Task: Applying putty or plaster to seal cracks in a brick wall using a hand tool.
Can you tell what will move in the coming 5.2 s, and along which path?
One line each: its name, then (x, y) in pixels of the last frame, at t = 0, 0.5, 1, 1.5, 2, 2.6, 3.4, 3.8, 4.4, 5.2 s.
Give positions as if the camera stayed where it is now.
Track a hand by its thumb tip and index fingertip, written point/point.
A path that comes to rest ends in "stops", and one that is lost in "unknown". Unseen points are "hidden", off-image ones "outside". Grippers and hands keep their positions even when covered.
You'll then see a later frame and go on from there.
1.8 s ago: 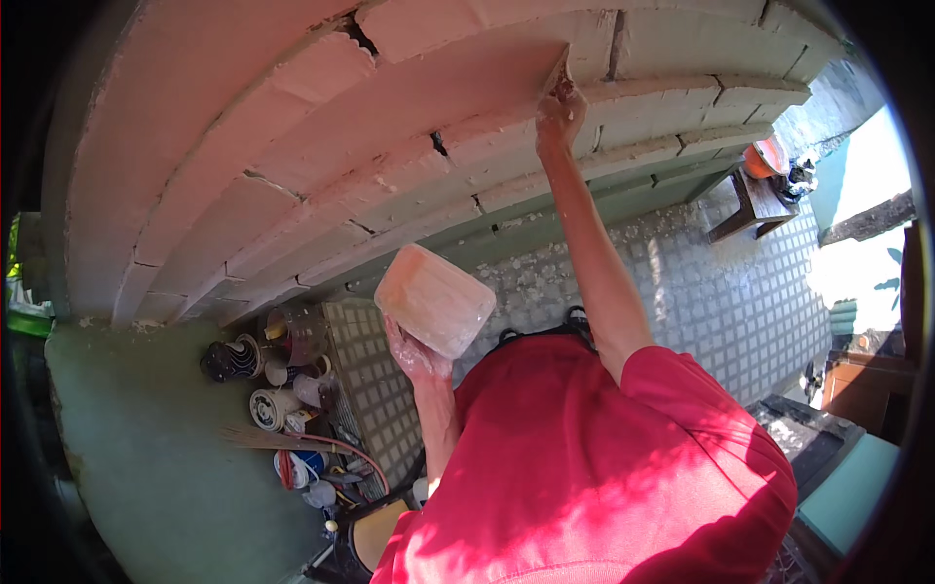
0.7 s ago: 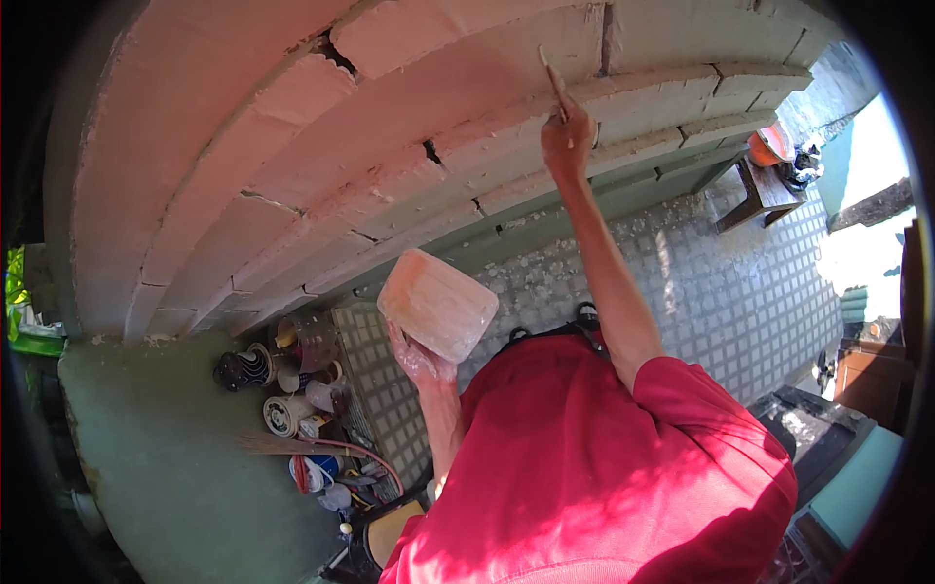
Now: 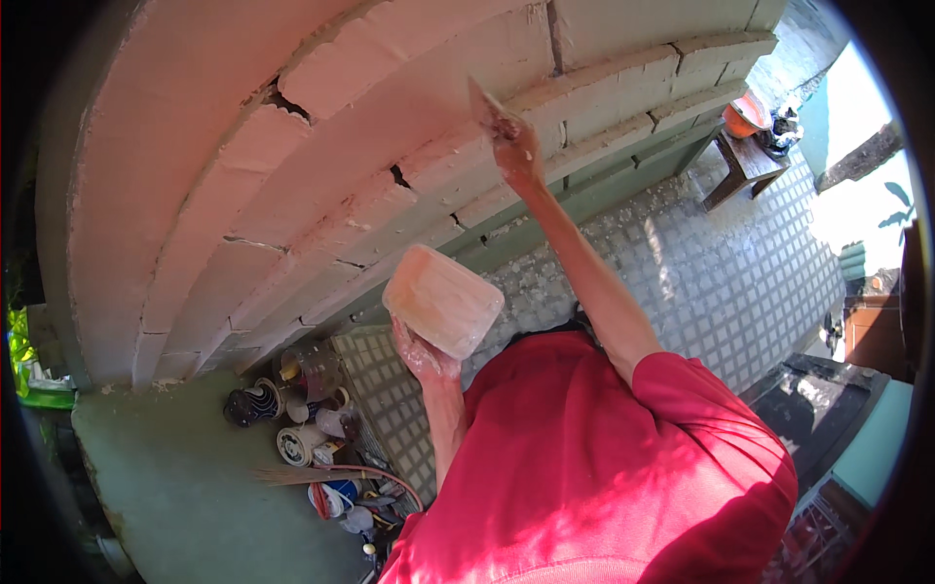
rectangular plastic tub of putty: (443, 301) (429, 315) (418, 328) (407, 339) (397, 350) (382, 352) (381, 350) (390, 342) (383, 348) (379, 333)
red putty scraper: (485, 107) (413, 138) (396, 139) (399, 118) (376, 123) (404, 153) (422, 140) (397, 137) (446, 142) (423, 137)
left hand: (394, 314)/(410, 288) (383, 334)/(397, 306) unknown
right hand: (492, 136)/(476, 107) (432, 164)/(410, 127) (415, 169)/(387, 133) (410, 151)/(388, 112) (392, 145)/(351, 118) (414, 174)/(380, 148) (426, 155)/(399, 138) (405, 163)/(378, 138) (448, 170)/(433, 146) (413, 142)/(418, 135)

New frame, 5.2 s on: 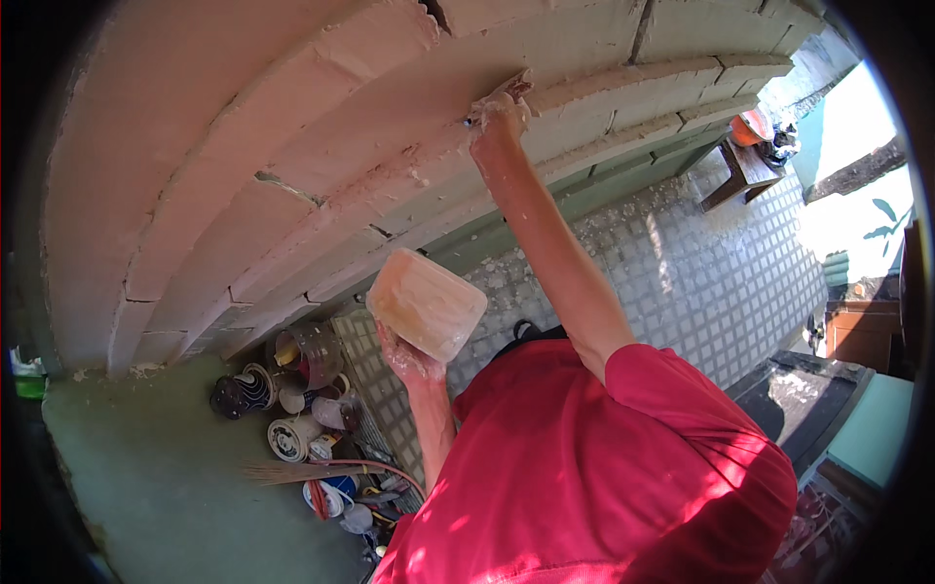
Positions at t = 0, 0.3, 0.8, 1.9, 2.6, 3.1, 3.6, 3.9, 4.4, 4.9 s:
rectangular plastic tub of putty: (427, 304) (427, 305) (436, 301) (446, 316) (437, 331) (445, 325) (485, 282) (517, 281) (497, 271) (463, 276)
red putty scraper: (500, 96) (528, 95) (487, 92) (381, 132) (498, 88) (459, 101) (517, 173) (554, 241) (547, 239) (500, 266)
left hand: (377, 320)/(389, 291) (378, 318)/(394, 292) (388, 311)/(406, 285) (394, 328)/(412, 298) (389, 347)/(404, 319) (395, 338)/(408, 311) (431, 301)/(445, 274) (465, 293)/(480, 265) (444, 284)/(458, 255) (413, 280)/(435, 254)
right hand: (488, 99)/(494, 94) (521, 117)/(523, 117) (498, 123)/(488, 77) (393, 153)/(370, 125) (492, 122)/(495, 75) (462, 133)/(458, 93) (531, 178)/(518, 175) (552, 228)/(556, 221) (554, 231)/(546, 209) (502, 261)/(503, 248)

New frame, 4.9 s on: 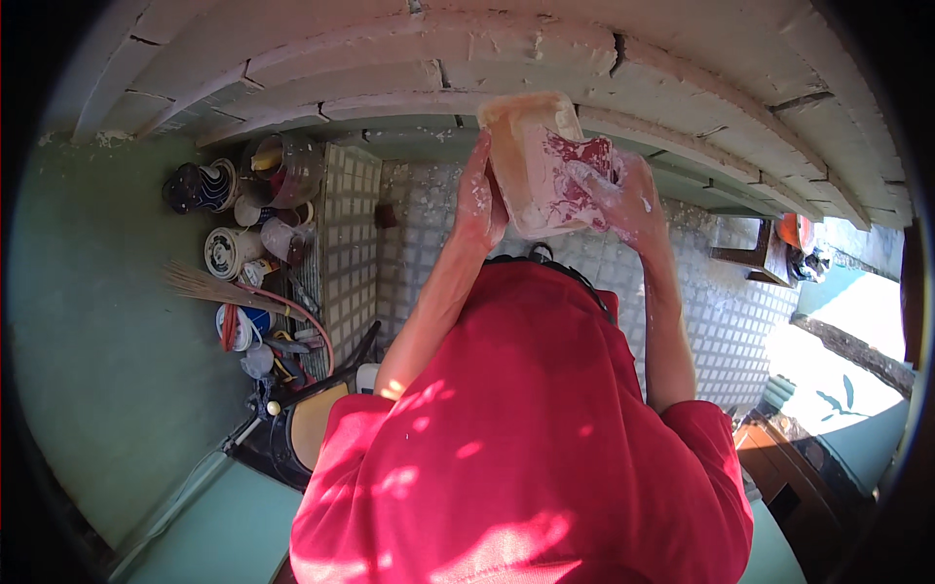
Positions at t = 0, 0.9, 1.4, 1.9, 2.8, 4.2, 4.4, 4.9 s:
rectangular plastic tub of putty: (532, 161) (534, 164) (546, 161) (554, 167) (545, 127) (494, 94) (481, 108) (452, 132)
red putty scraper: (573, 175) (568, 133) (604, 137) (569, 173) (609, 136) (576, 22) (569, 5) (585, 18)
left hand: (482, 132)/(512, 123) (488, 126)/(518, 112) (490, 131)/(520, 121) (506, 126)/(535, 126) (486, 97)/(515, 86) (436, 75)/(465, 56) (419, 91)/(449, 71) (395, 120)/(423, 102)
right hand: (580, 171)/(584, 161) (578, 155)/(578, 118) (624, 141)/(624, 128) (584, 160)/(584, 159) (625, 134)/(613, 126) (584, 29)/(583, 18) outside (592, 22)/(597, 11)

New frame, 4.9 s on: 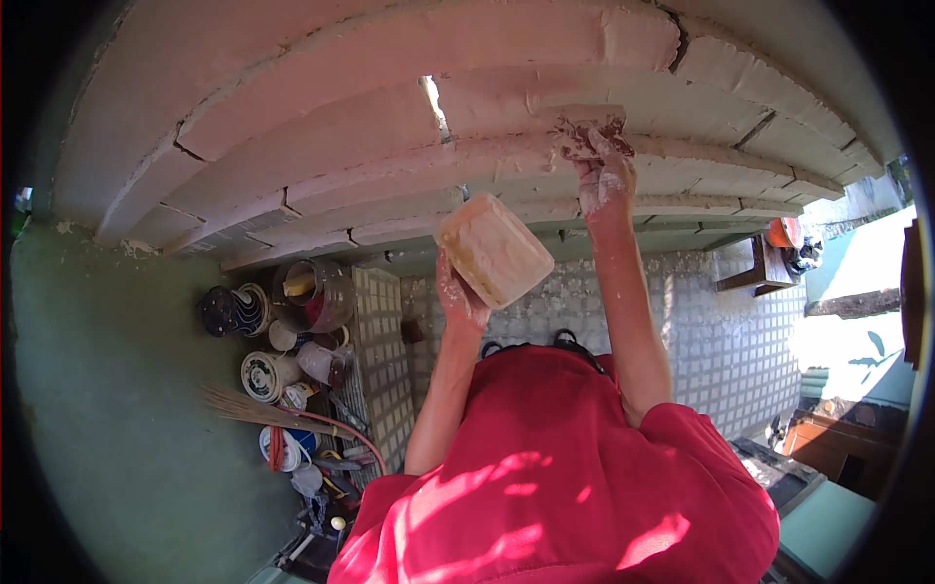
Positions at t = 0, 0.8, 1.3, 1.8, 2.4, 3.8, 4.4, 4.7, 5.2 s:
rectangular plastic tub of putty: (494, 250) (467, 273) (434, 301) (433, 301) (430, 305) (429, 309) (435, 312) stops
red putty scraper: (587, 130) (579, 118) (523, 91) (498, 87) (507, 89) (597, 115) (590, 118) (607, 143) (588, 121)
left hand: (443, 245)/(463, 225) (417, 271)/(438, 250) (386, 301)/(407, 280) (384, 301)/(403, 281) (381, 307)/(400, 284) (381, 309)/(401, 286) (387, 312)/(409, 289) stops
right hand: (595, 134)/(595, 120) (565, 154)/(568, 133) (517, 119)/(514, 94) (492, 109)/(479, 81) (508, 132)/(499, 92) (570, 112)/(566, 113) (567, 128)/(565, 127) (589, 151)/(589, 147) (570, 148)/(570, 135)

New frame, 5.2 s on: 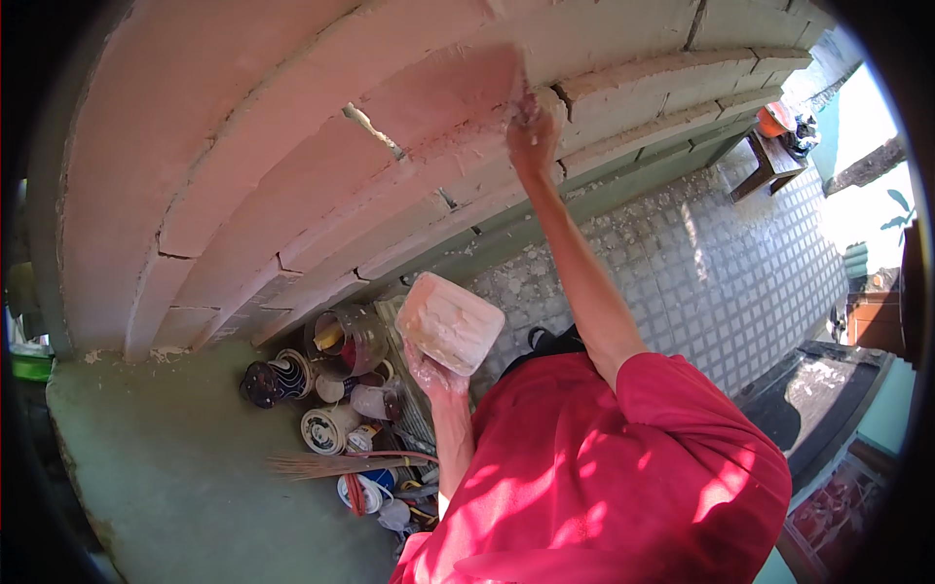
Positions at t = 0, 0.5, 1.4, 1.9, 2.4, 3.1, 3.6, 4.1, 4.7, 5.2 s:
rectangular plastic tub of putty: (451, 323) (452, 321) (437, 324) (438, 322) (434, 328) (428, 328) (430, 329) (432, 329) (441, 328) (465, 331)
red putty scraper: (522, 85) (536, 68) (453, 120) (451, 128) (386, 133) (463, 87) (503, 88) (466, 115) (474, 110) (463, 126)
left hand: (404, 337)/(421, 309) (406, 337)/(423, 308) (391, 342)/(405, 312) (390, 340)/(404, 311) (389, 350)/(402, 318) (382, 350)/(395, 319) (384, 349)/(397, 319) (387, 347)/(399, 316) (396, 348)/(408, 318) (424, 353)/(431, 322)
right hand: (516, 117)/(511, 105) (530, 93)/(534, 61) (458, 140)/(443, 110) (460, 150)/(434, 118) (413, 154)/(390, 119) (464, 127)/(450, 83) (509, 121)/(501, 79) (483, 138)/(460, 103) (490, 137)/(472, 96) (483, 150)/(467, 119)

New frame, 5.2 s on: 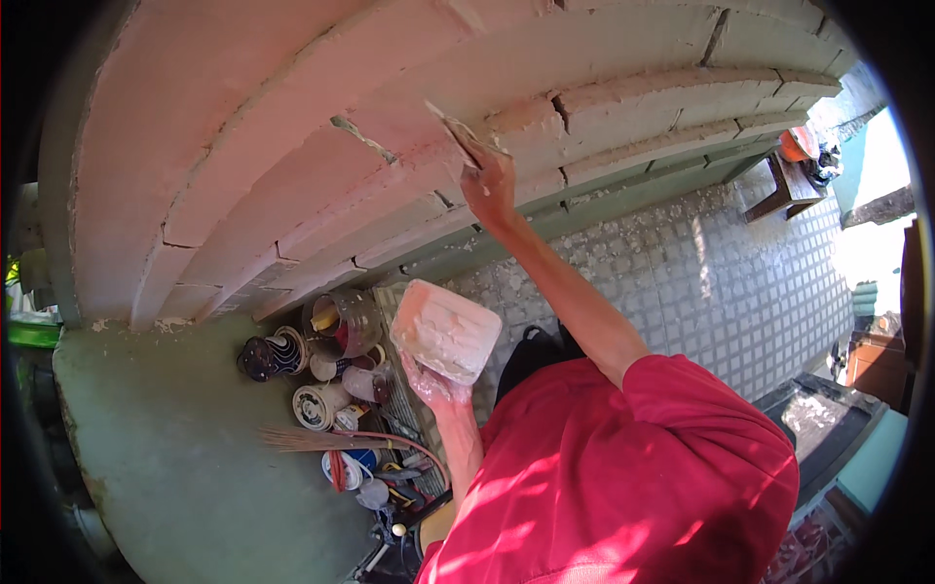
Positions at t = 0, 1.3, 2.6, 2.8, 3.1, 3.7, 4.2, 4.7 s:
rectangular plastic tub of putty: (446, 331) (381, 327) (377, 345) (379, 340) (379, 339) (382, 335) (381, 336) (369, 337)
red putty scraper: (459, 133) (444, 89) (409, 155) (393, 102) (419, 130) (407, 114) (394, 132) (423, 142)
left hand: (403, 349)/(415, 319) (339, 345)/(351, 320) (338, 363)/(350, 336) (338, 357)/(351, 329) (338, 355)/(352, 327) (339, 351)/(354, 323) (340, 352)/(353, 325) (329, 352)/(344, 324)
right hand: (478, 158)/(463, 127) (409, 95)/(422, 96) (389, 163)/(393, 156) (385, 139)/(387, 125) (411, 146)/(416, 136) (398, 148)/(403, 151) (415, 145)/(383, 123) (441, 152)/(411, 131)

